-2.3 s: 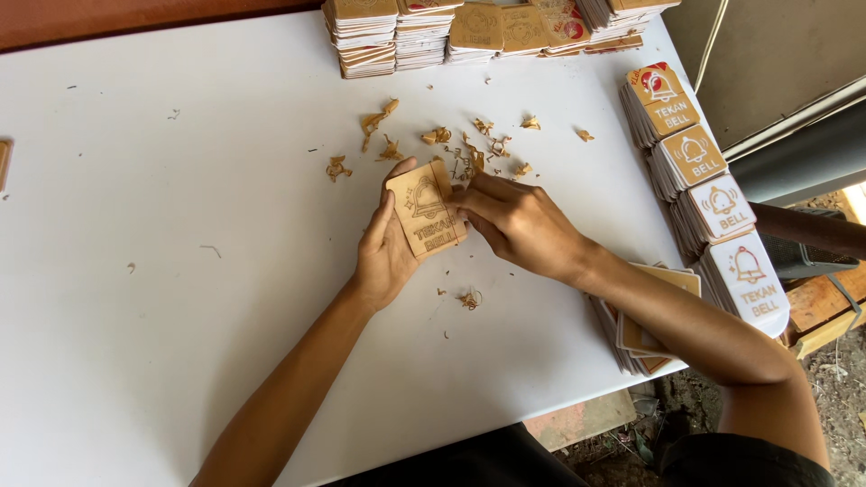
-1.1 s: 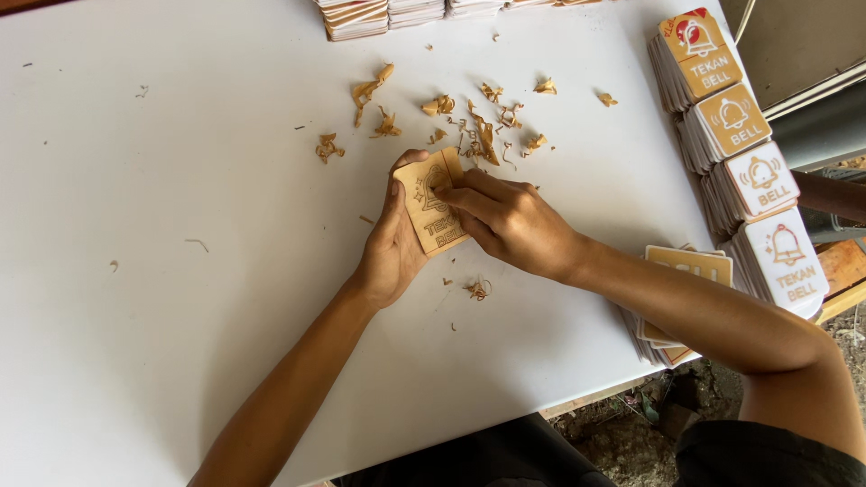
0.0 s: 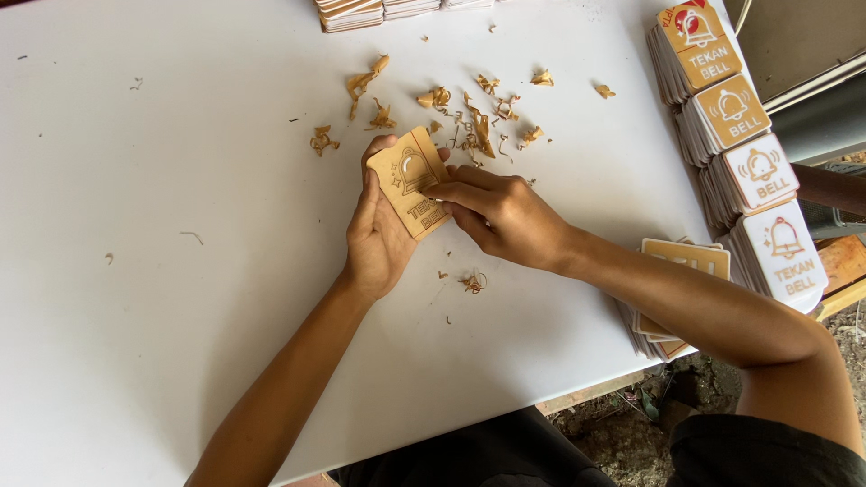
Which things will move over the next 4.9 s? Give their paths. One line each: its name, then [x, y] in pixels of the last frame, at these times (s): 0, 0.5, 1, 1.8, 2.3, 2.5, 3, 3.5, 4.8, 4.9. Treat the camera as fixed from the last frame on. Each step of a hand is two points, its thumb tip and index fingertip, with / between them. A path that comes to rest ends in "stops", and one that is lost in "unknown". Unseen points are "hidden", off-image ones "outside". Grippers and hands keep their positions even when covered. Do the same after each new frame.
tan TEKAN BELL sign with red lines: [413, 183] [412, 179] [411, 177] [403, 180] [411, 182] [419, 185] [423, 187] [424, 188] [431, 194] [431, 193]
small metal craft knife: hidden hidden [437, 199] [480, 152] [499, 164] [483, 188] [458, 199] [480, 174] hidden hidden
left hand: [367, 168]/[391, 136] [370, 171]/[391, 138] [369, 170]/[388, 137] [352, 165]/[375, 134] [363, 170]/[387, 139] [374, 176]/[397, 143] [387, 181]/[411, 150] [379, 178]/[404, 153] [373, 176]/[420, 148] [371, 176]/[419, 148]
right hand: [448, 198]/[427, 194] [444, 202]/[425, 199] [440, 198]/[419, 189] [481, 160]/[457, 136] [499, 171]/[503, 138] [465, 191]/[450, 157] [454, 198]/[425, 183] [471, 177]/[450, 160] [451, 198]/[433, 193] [452, 199]/[434, 195]

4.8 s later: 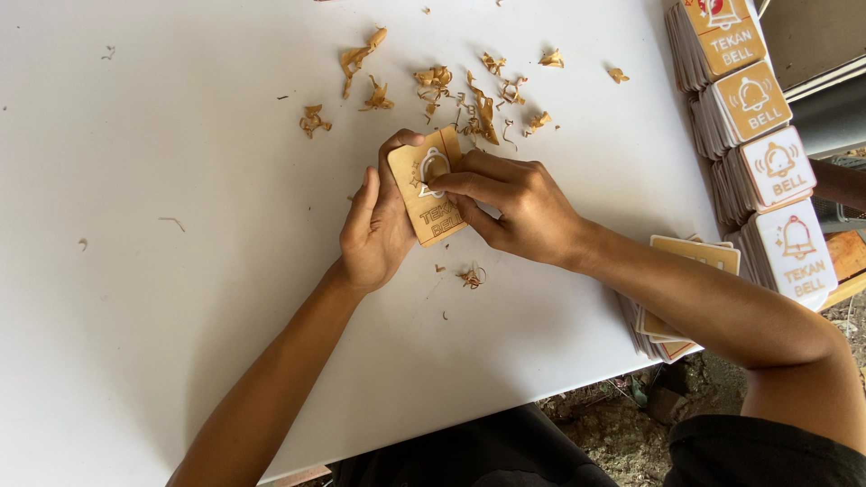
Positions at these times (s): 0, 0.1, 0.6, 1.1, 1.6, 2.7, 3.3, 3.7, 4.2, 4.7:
small metal craft knife: hidden hidden hidden [478, 143] hidden hidden [452, 192] [454, 185] [464, 181] [454, 200]
left hand: [368, 165]/[420, 134] [366, 165]/[419, 134] [369, 165]/[417, 141] [361, 161]/[415, 133] [374, 163]/[431, 144] [358, 164]/[422, 131] [434, 196]/[426, 140] [419, 177]/[416, 137] [411, 177]/[420, 138] [381, 168]/[416, 133]
right hand: [452, 190]/[433, 185] [453, 191]/[433, 186] [451, 192]/[430, 187] [485, 153]/[454, 117] [466, 180]/[435, 180] [467, 192]/[423, 172] [453, 195]/[424, 181] [457, 186]/[427, 174] [460, 182]/[434, 170] [463, 200]/[418, 175]

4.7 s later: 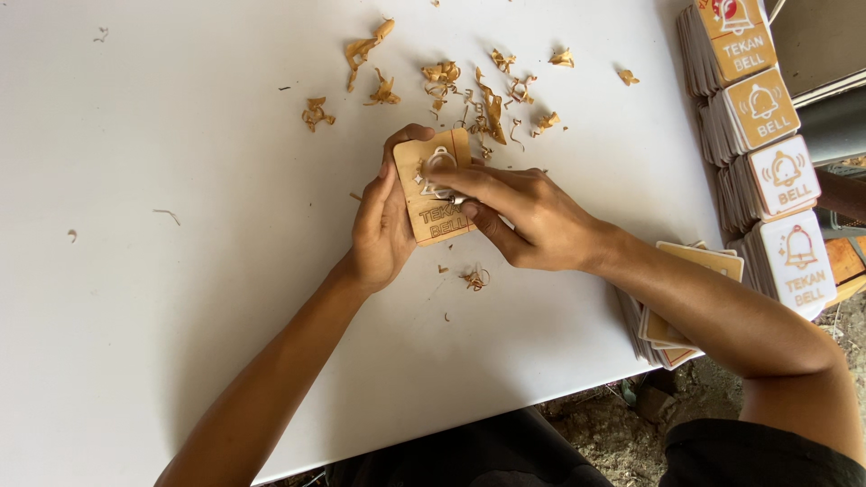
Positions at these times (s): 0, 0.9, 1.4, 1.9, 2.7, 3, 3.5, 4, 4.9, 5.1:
tan TEKAN BELL sign with red lines: [436, 187] [444, 189] [446, 195] [446, 194] [446, 192] [445, 193] [443, 191] [445, 190] [450, 200] [452, 204]
small metal craft knife: [463, 202] hidden hidden [456, 196] hidden hidden [473, 181] [476, 180] stops
left hand: [387, 166]/[424, 131] [384, 172]/[434, 137] [391, 175]/[441, 141] [388, 169]/[439, 140] [385, 171]/[439, 138] [389, 175]/[436, 142] [379, 172]/[431, 137] [385, 175]/[437, 139] [403, 191]/[447, 147] [400, 233]/[449, 146]
right hand: [471, 201]/[426, 175] [467, 188]/[442, 186] [468, 189]/[442, 189] [462, 196]/[436, 194] [466, 185]/[438, 185] [466, 186]/[436, 185] [469, 187]/[440, 168] [467, 178]/[441, 173] [459, 186]/[449, 158] [456, 187]/[454, 167]

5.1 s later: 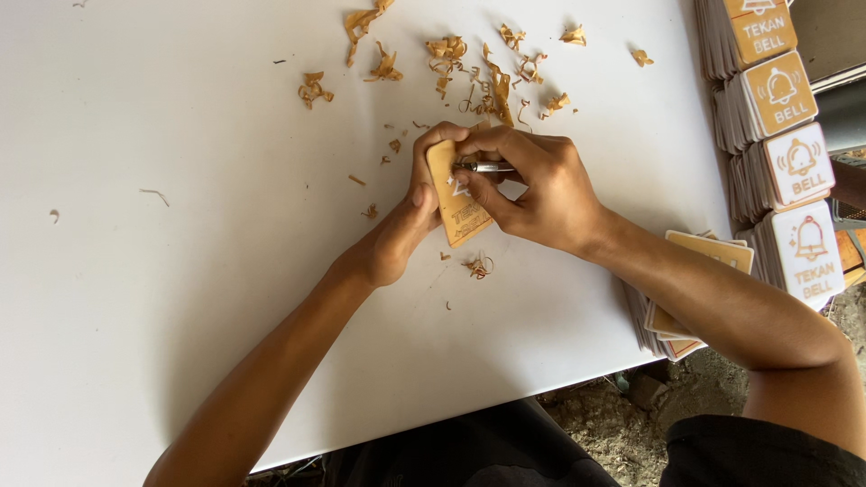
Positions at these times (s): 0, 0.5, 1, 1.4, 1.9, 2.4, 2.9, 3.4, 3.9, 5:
tan TEKAN BELL sign with red lines: [459, 188] [463, 184] [439, 167] [420, 139] [417, 137] [411, 136] [407, 136] [417, 136] [414, 134] [421, 143]
small metal craft knife: [490, 166] [488, 193] [509, 155] [473, 163] hidden hidden hidden hidden [466, 194] [476, 182]
left hand: [404, 219]/[456, 127] [426, 196]/[467, 134] [427, 158]/[430, 107] [388, 146]/[394, 88] [379, 146]/[397, 98] [369, 153]/[384, 99] [366, 166]/[375, 105] [372, 170]/[389, 102] [375, 170]/[386, 99] [397, 149]/[395, 106]
right hand: [462, 170]/[461, 149] [478, 194]/[470, 184] [500, 167]/[490, 134] [476, 163]/[451, 154] [476, 195]/[442, 189] [471, 198]/[441, 193] [462, 198]/[434, 187] [465, 193]/[430, 179] [466, 198]/[433, 174] [471, 184]/[441, 168]

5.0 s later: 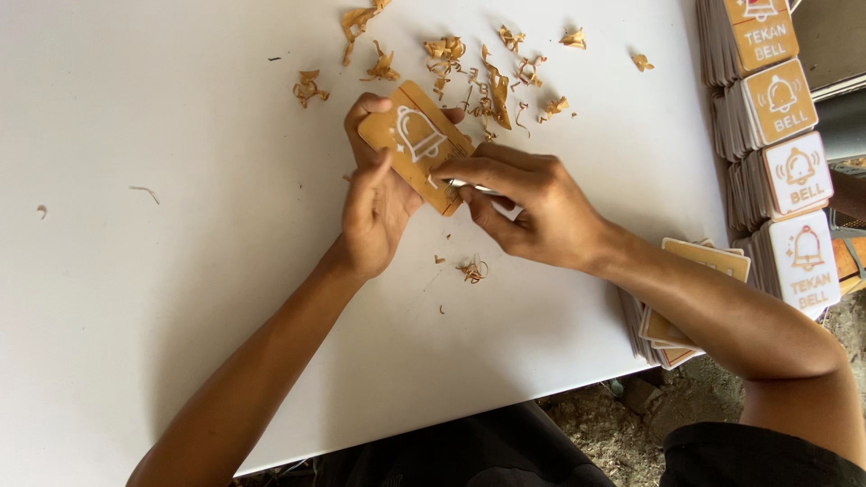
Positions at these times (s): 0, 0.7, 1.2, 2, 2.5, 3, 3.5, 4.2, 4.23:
tan TEKAN BELL sign with red lines: [417, 146] [408, 136] [404, 139] stops
small metal craft knife: [472, 187] [493, 150] hidden hidden [483, 173] hidden hidden [448, 180] [448, 180]
left hand: [392, 152]/[391, 108] [375, 138]/[389, 78] [397, 145]/[382, 94] [399, 145]/[383, 101] [389, 144]/[372, 102] [394, 146]/[381, 100] stops
right hand: [468, 188]/[436, 172] [493, 156]/[464, 136] [469, 193]/[437, 183] [466, 195]/[427, 179] [481, 176]/[444, 159] [470, 185]/[439, 173] [468, 189]/[437, 174] [462, 187]/[431, 168] [462, 187]/[431, 169]

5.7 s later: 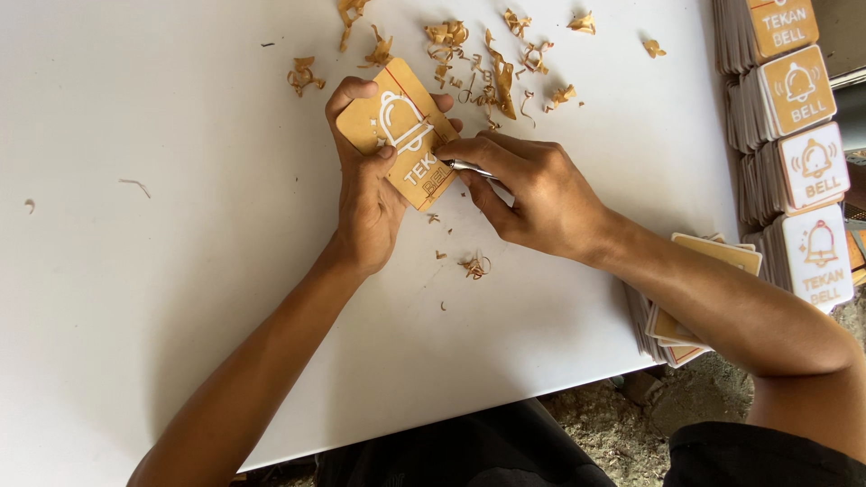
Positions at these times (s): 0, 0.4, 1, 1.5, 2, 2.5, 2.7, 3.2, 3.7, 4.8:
small metal craft knife: [470, 168] [494, 156] [472, 166] [461, 162] [460, 163] [462, 164] [461, 165] [460, 165] [465, 167] [510, 122]
left hand: [391, 143]/[380, 98] [367, 134]/[348, 89] [379, 138]/[364, 90] [383, 144]/[365, 105] [379, 145]/[358, 109] [376, 148]/[357, 110] [378, 150]/[359, 111] [379, 149]/[360, 113] [379, 151]/[359, 116] [386, 152]/[379, 104]
right hand: [465, 176]/[441, 152] [492, 162]/[461, 139] [478, 171]/[450, 158] [474, 167]/[446, 148] [470, 166]/[445, 146] [471, 170]/[447, 149] [469, 169]/[445, 149] [472, 170]/[449, 151] [472, 171]/[446, 148] [517, 130]/[491, 97]

